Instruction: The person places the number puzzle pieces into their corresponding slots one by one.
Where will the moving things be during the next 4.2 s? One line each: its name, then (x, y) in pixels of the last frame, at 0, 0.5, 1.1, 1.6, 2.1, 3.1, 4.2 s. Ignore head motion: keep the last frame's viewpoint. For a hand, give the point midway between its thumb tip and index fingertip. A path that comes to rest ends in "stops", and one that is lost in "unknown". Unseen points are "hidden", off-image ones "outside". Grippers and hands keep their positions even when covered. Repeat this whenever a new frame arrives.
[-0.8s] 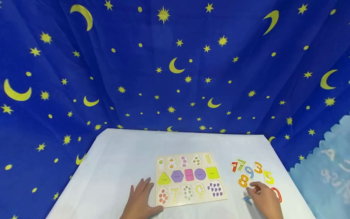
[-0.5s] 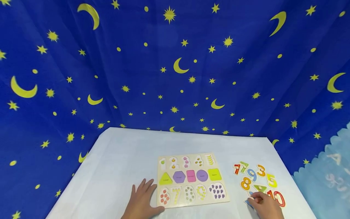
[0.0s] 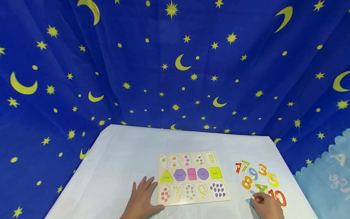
blue number 2 puzzle piece: (251, 200) (248, 194) (244, 189) (242, 186) (237, 184) (227, 178) (215, 172)
right hand: (251, 200) (249, 196) (245, 190) (243, 188) (237, 184) (226, 178) (216, 172)

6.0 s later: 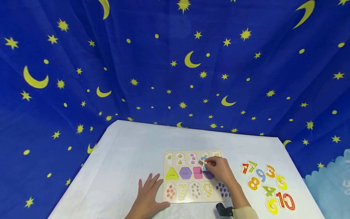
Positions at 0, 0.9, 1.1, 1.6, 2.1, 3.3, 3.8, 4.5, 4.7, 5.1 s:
blue number 2 puzzle piece: (204, 164) (196, 161) (194, 160) (188, 160) (183, 159) stops
right hand: (204, 164) (196, 161) (194, 160) (188, 160) (184, 159) (179, 159) (181, 159) (187, 162) (190, 163) (196, 165)

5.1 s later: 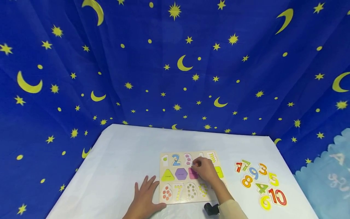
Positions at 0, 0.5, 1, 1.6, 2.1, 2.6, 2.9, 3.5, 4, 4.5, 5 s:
right hand: (191, 165) (197, 166) (203, 168) (210, 170) (217, 172) (221, 171) (225, 172) (234, 174) (242, 176) (247, 179) (247, 180)

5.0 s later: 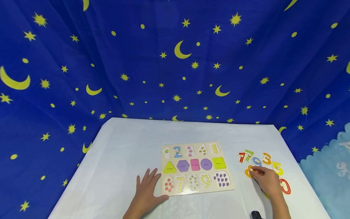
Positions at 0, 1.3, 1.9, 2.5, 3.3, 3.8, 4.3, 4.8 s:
orange number 8 puzzle piece: (250, 172) (245, 169) (241, 171) (237, 171) (230, 173) (225, 174) (222, 174) (215, 174)
right hand: (250, 171) (244, 168) (241, 168) (236, 168) (229, 171) (224, 172) (220, 173) (214, 174)

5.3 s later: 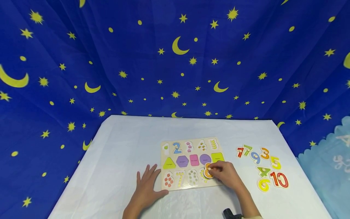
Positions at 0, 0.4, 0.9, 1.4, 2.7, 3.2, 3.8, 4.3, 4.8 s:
orange number 8 puzzle piece: (208, 171) (206, 171) (200, 174) (194, 175) stops
right hand: (208, 170) (205, 171) (199, 173) (193, 175) (192, 174) (199, 172) (211, 170) (220, 170) (228, 172)

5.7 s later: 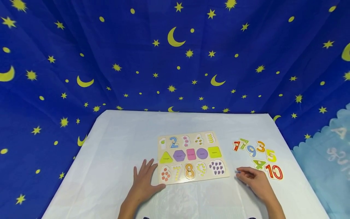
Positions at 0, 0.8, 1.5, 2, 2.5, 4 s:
yellow number 6 puzzle piece: (260, 177) (260, 177) (260, 177) (260, 177) (254, 175) (218, 171)
right hand: (237, 172) (254, 176) (261, 177) (261, 178) (253, 176) (218, 173)

